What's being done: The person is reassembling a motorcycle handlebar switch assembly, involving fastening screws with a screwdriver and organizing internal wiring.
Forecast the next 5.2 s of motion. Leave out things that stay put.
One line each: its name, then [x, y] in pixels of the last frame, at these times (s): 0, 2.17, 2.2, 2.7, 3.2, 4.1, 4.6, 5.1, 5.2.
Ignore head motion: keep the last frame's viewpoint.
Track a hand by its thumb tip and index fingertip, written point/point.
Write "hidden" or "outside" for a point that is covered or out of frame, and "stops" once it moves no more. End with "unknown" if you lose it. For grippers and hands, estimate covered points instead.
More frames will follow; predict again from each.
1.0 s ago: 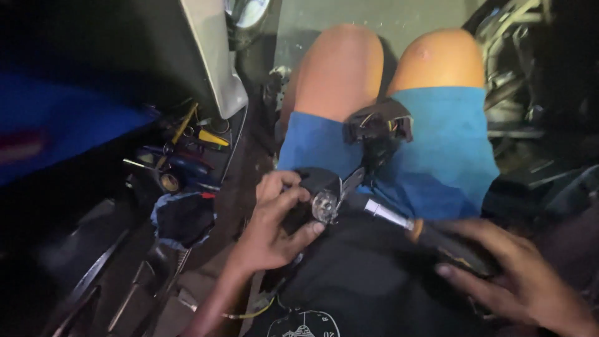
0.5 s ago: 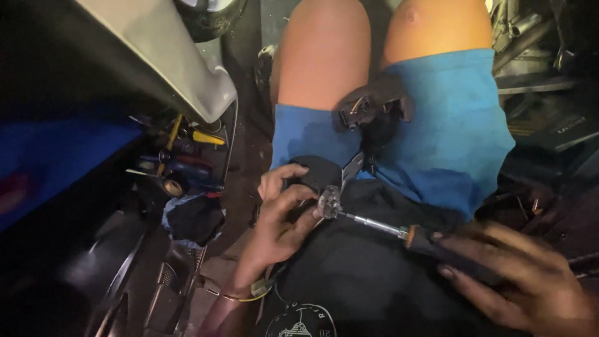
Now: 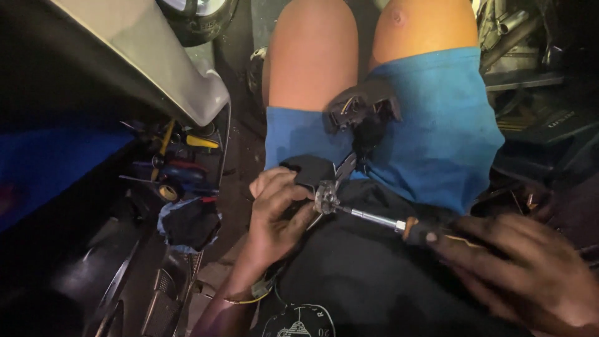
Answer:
screwdriver with black and orange handle: [416, 231] [439, 202] [439, 202] [417, 201] [418, 202] hidden hidden [462, 178] [453, 180]
black handlebar switch assembly with wiring: [318, 190] [315, 185] [317, 184] [320, 182] [323, 180] [329, 184] [334, 182] [334, 188] [328, 187]
left hand: [317, 204]/[310, 198] [316, 198]/[317, 194] [316, 198]/[316, 195] [320, 198]/[315, 194] [326, 195]/[319, 196] [326, 195]/[326, 192] [332, 194]/[331, 188] [330, 201]/[331, 194] [327, 201]/[326, 196]

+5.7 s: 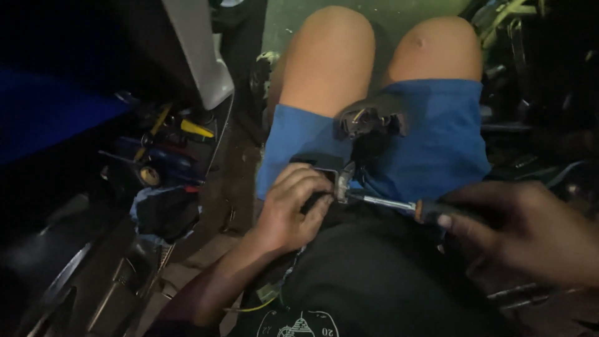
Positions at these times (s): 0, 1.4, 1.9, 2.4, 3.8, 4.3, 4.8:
screwdriver with black and orange handle: [421, 211] [424, 209] [437, 200] [441, 190] [435, 189] stops
black handlebar switch assembly with wiring: [335, 180] [339, 178] [345, 176] [347, 175] [344, 167] [341, 169] [338, 171]
left hand: [330, 194]/[329, 189] [335, 192]/[334, 186] [333, 190]/[333, 185] [338, 194]/[334, 185] [333, 192]/[334, 175] stops
right hand: [445, 223]/[434, 211] [441, 220]/[432, 202] [452, 206]/[443, 192] [450, 203]/[450, 188] [450, 205]/[449, 183] [447, 206]/[446, 184] [444, 209]/[445, 185]

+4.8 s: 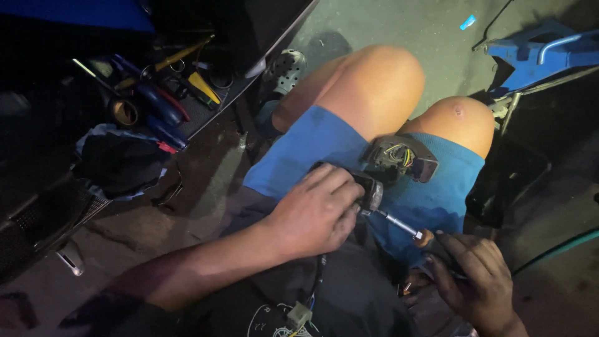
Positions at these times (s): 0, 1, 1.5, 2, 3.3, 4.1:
screwdriver with black and orange handle: [426, 240] [425, 241] [425, 244] [427, 241] [417, 245] [413, 249]
left hand: [354, 208]/[358, 194] [354, 210]/[352, 203] [353, 208]/[351, 203] [351, 211]/[348, 206] [351, 210]/[353, 205] [357, 207]/[356, 203]
right hand: [429, 258]/[439, 238] [433, 260]/[440, 240] [430, 260]/[440, 241] [435, 259]/[442, 239] [426, 259]/[417, 244] [421, 262]/[411, 242]

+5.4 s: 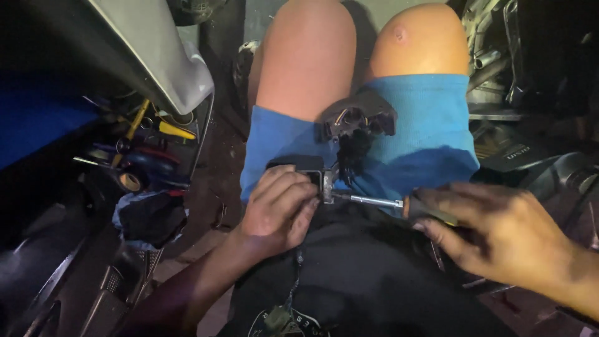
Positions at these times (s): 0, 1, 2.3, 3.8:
screwdriver with black and orange handle: [410, 207] [421, 197] [409, 202] [412, 199]
black handlebar switch assembly with wiring: [319, 183] [329, 183] [333, 180] [324, 180]
left hand: [315, 198]/[314, 192] [319, 201]/[317, 190] [320, 197]/[318, 194] [310, 181]/[310, 170]
right hand: [425, 230]/[415, 200] [428, 217]/[436, 189] [403, 211]/[393, 189] [425, 220]/[418, 186]

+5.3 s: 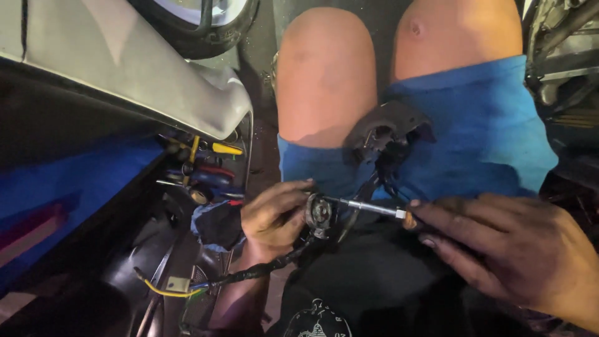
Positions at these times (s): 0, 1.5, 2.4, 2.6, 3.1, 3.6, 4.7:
screwdriver with black and orange handle: [411, 219] [410, 201] [412, 205] [429, 202] [428, 196] [424, 189] [432, 193]
black handlebar switch assembly with wiring: [318, 214] [320, 216] [326, 218] [329, 219] [334, 217] [329, 220] [335, 221]
left hand: [305, 210]/[303, 200] [316, 208]/[315, 201] [318, 208]/[316, 201] [317, 208]/[321, 202] [319, 207]/[328, 200] [314, 212]/[319, 201] [316, 216]/[321, 204]
right hand: [435, 241]/[415, 206] [454, 217]/[426, 196] [445, 230]/[421, 189] [450, 222]/[434, 199] [451, 211]/[434, 184] [440, 199]/[424, 176] [439, 198]/[462, 207]

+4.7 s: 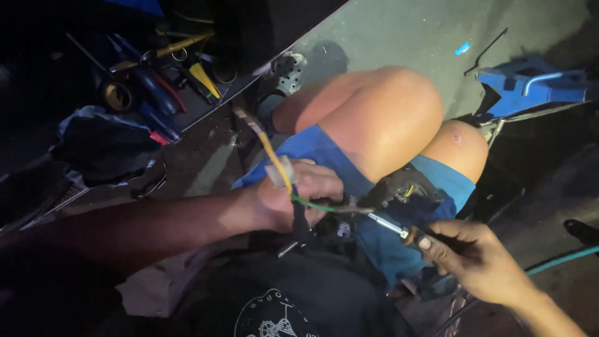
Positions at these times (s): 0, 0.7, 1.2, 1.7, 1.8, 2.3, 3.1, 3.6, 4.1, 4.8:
black handlebar switch assembly with wiring: [340, 221] [343, 218] [341, 222] [341, 222] [341, 223] [338, 220] [347, 227] [349, 224] [400, 246] [358, 207]
left hand: [321, 208]/[333, 200] [323, 210]/[329, 208] [317, 214]/[329, 209] [320, 213]/[331, 208] [319, 214]/[332, 209] [331, 205]/[335, 205] [331, 229]/[338, 209] [328, 234]/[335, 211] [371, 234]/[386, 225] [354, 194]/[362, 193]
right hand: [421, 242]/[424, 255] [420, 245]/[412, 241] [419, 255]/[426, 229] [416, 258]/[427, 246] [414, 257]/[424, 242] [418, 264]/[421, 236] [401, 258]/[406, 237] [419, 265]/[417, 223] [411, 246]/[420, 221] [423, 259]/[427, 229]

